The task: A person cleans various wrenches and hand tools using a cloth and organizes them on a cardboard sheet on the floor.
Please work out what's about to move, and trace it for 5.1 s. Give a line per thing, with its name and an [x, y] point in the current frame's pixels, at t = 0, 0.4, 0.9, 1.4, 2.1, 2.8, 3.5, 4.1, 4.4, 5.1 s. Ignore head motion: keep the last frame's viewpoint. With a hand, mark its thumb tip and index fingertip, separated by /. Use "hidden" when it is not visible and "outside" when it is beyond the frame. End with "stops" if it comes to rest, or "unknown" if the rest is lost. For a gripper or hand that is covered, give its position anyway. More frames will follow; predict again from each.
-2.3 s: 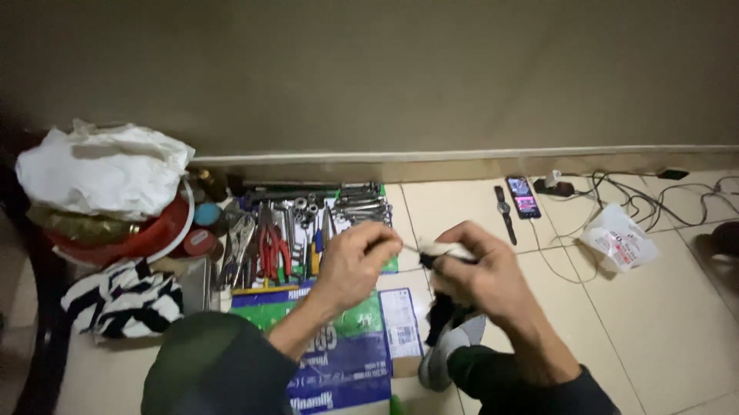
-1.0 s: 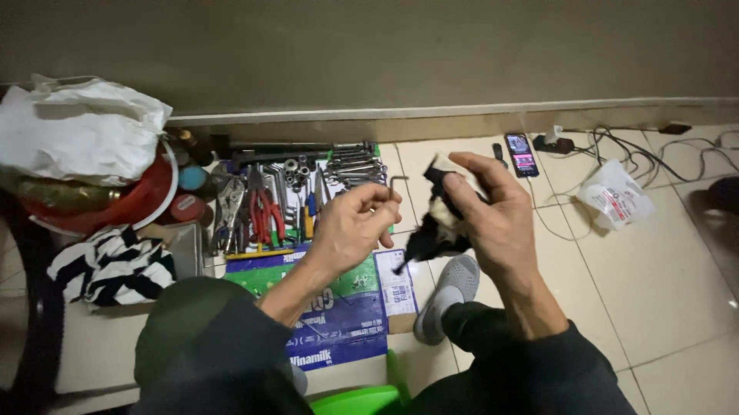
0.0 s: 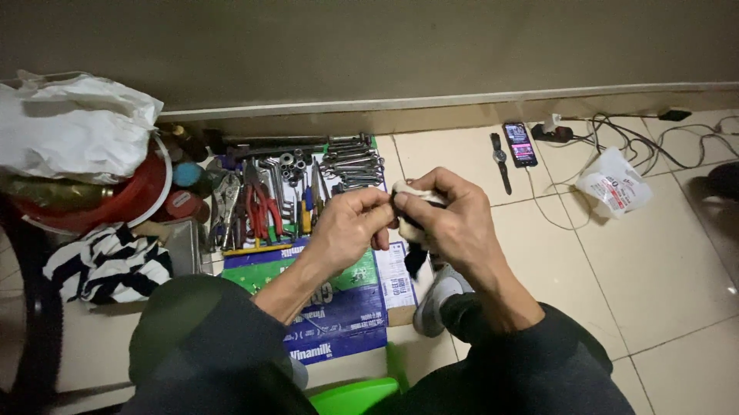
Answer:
black and white cleaning rag: [416, 236] [455, 221] [425, 237] [431, 228] [421, 246] [419, 247] [419, 241] [413, 251] [403, 254] [415, 276]
small metal hex key: [394, 204] [392, 182] [407, 202] [389, 171] [401, 200] [398, 208] [389, 199] [396, 205] [394, 207] [398, 214]
left hand: [392, 209]/[401, 209] [387, 199]/[394, 196] [398, 213]/[408, 207] [386, 189]/[393, 185] [396, 201]/[406, 189] [389, 207]/[399, 201] [366, 189]/[373, 184] [393, 210]/[400, 202] [389, 202]/[396, 200] [394, 209]/[400, 204]
right hand: [393, 199]/[400, 192] [448, 169]/[456, 162] [422, 191]/[418, 186] [431, 191]/[431, 177] [402, 226]/[402, 218] [392, 236]/[394, 227] [392, 241]/[390, 229] [409, 220]/[404, 221] [395, 224]/[393, 225] [402, 224]/[405, 229]

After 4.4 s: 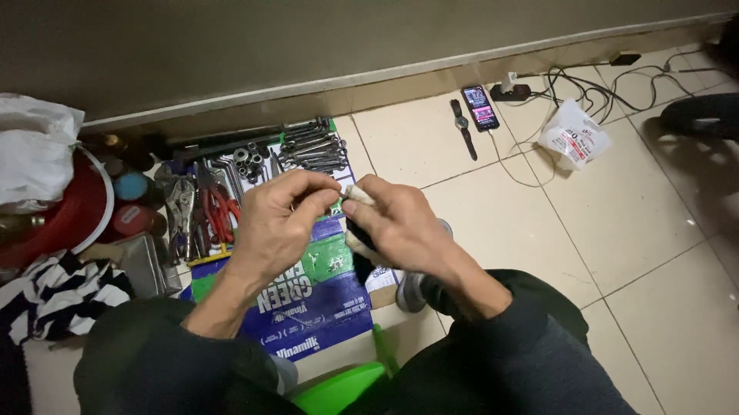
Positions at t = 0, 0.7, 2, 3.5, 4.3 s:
black and white cleaning rag: [359, 242] [376, 263] [372, 244] [388, 211] hidden
small metal hex key: [342, 195] [348, 202] [319, 183] [345, 175] [286, 162]
left hand: [334, 191]/[341, 187] [341, 197]/[347, 191] [308, 163]/[315, 158] [340, 190]/[351, 183] [278, 173]/[272, 158]
right hand: [346, 212]/[346, 213] [355, 211]/[360, 215] [347, 203]/[347, 207] [375, 177]/[373, 164] [389, 223]/[384, 211]

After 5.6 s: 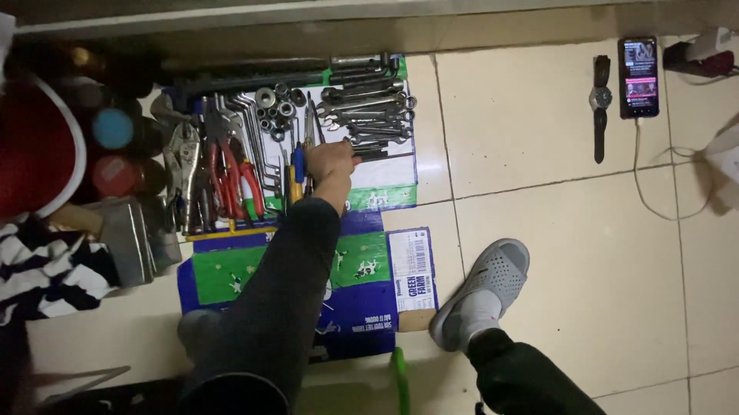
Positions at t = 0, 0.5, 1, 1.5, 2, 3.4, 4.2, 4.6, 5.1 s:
left hand: [357, 160]/[343, 149] [362, 163]/[346, 160] [299, 258]/[304, 260] [320, 306]/[317, 316] [328, 305]/[325, 309] outside outside outside outside

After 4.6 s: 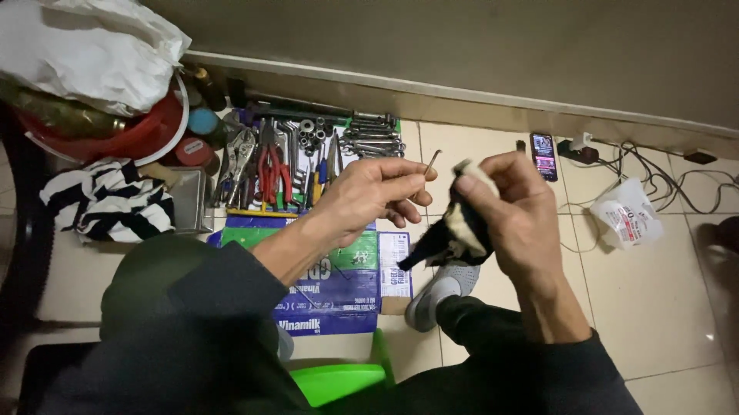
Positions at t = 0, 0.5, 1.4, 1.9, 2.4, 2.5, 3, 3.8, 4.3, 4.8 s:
black and white cleaning rag: [457, 224] [455, 220] [462, 236] [437, 220] [448, 225] [448, 230] [464, 242] [438, 224] [430, 226] [447, 216]
small metal hex key: [432, 163] [438, 185] [437, 176] [429, 194] [435, 189] [435, 191] [441, 185] [426, 160] [437, 185] [431, 194]
left hand: [422, 180]/[432, 173] [425, 199]/[437, 188] [426, 202]/[431, 190] [424, 207]/[430, 194] [424, 209]/[430, 198] [424, 210]/[431, 200] [420, 200]/[429, 190] [420, 184]/[424, 190] [418, 201]/[418, 209] [415, 202]/[423, 214]
right hand: [448, 182]/[462, 173] [435, 177]/[453, 175] [442, 189]/[454, 187] [432, 185]/[435, 172] [441, 179]/[442, 167] [439, 185]/[440, 172] [464, 183]/[453, 174] [444, 192]/[436, 184] [440, 195]/[431, 188] [448, 194]/[442, 191]

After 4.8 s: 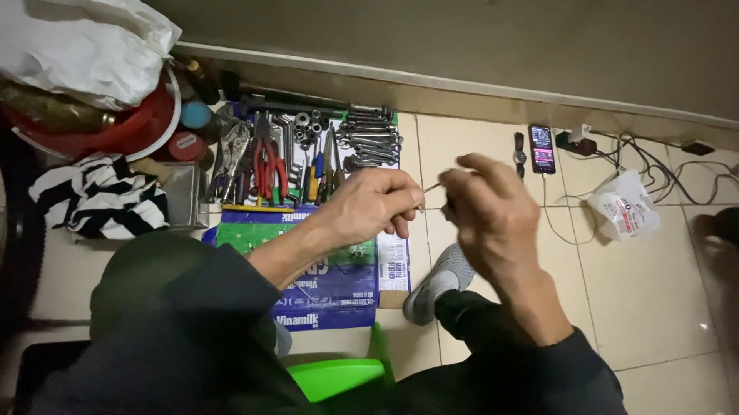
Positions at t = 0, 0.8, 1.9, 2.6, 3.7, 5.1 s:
black and white cleaning rag: [448, 210] [443, 234] [467, 217] [446, 211] [472, 235] hidden
small metal hex key: [431, 188] [449, 174] [446, 177] [442, 170] [413, 143] hidden
left hand: [415, 196]/[423, 208] [424, 194]/[428, 205] [425, 187]/[418, 194] [429, 173]/[425, 188] [408, 163]/[417, 160] [350, 186]/[346, 185]
right hand: [448, 188]/[442, 184] [444, 184]/[443, 181] [502, 160]/[494, 156] [463, 178]/[456, 177] [464, 188]/[465, 192] unknown

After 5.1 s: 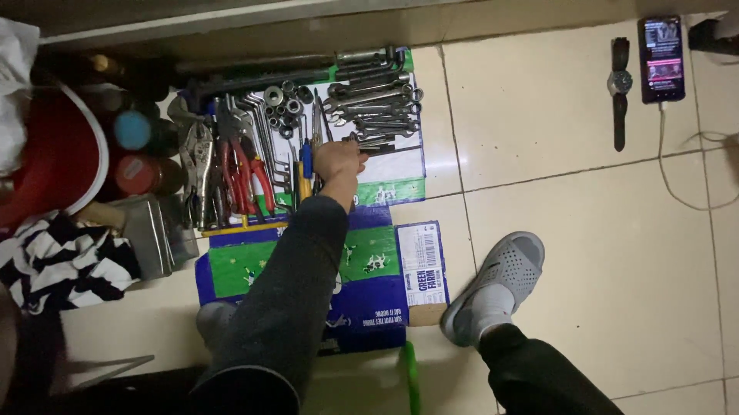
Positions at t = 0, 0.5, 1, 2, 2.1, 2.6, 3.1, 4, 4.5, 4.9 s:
small metal hex key: hidden [374, 158] [357, 173] [357, 173] [357, 173] hidden hidden hidden hidden hidden
left hand: [363, 165]/[360, 162] [364, 157]/[369, 160] [324, 270]/[327, 271] [317, 290]/[321, 285] [318, 292]/[318, 285] [345, 271]/[347, 268] outside outside outside outside

